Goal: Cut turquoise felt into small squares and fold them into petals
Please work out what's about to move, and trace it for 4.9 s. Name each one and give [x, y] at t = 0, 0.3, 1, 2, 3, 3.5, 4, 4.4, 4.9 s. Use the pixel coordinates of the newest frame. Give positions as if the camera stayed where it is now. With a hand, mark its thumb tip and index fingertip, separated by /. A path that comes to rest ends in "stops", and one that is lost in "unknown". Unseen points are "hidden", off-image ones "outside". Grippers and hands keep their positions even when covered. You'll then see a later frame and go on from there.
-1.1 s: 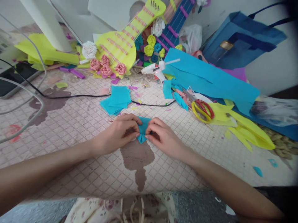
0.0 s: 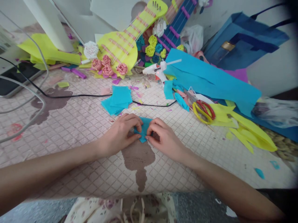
left hand: [140, 134]/[141, 134] [139, 134]/[141, 137] [141, 141]/[139, 137] [137, 138]/[139, 142] [136, 136]/[135, 138] [138, 136]/[139, 138] stops
right hand: [149, 137]/[150, 138] [149, 136]/[147, 136] [147, 142]/[146, 137] [152, 145]/[148, 144] [152, 139]/[151, 141] [153, 144]/[151, 142] [149, 139]/[150, 140] [152, 138]/[152, 141] [150, 137]/[149, 138]

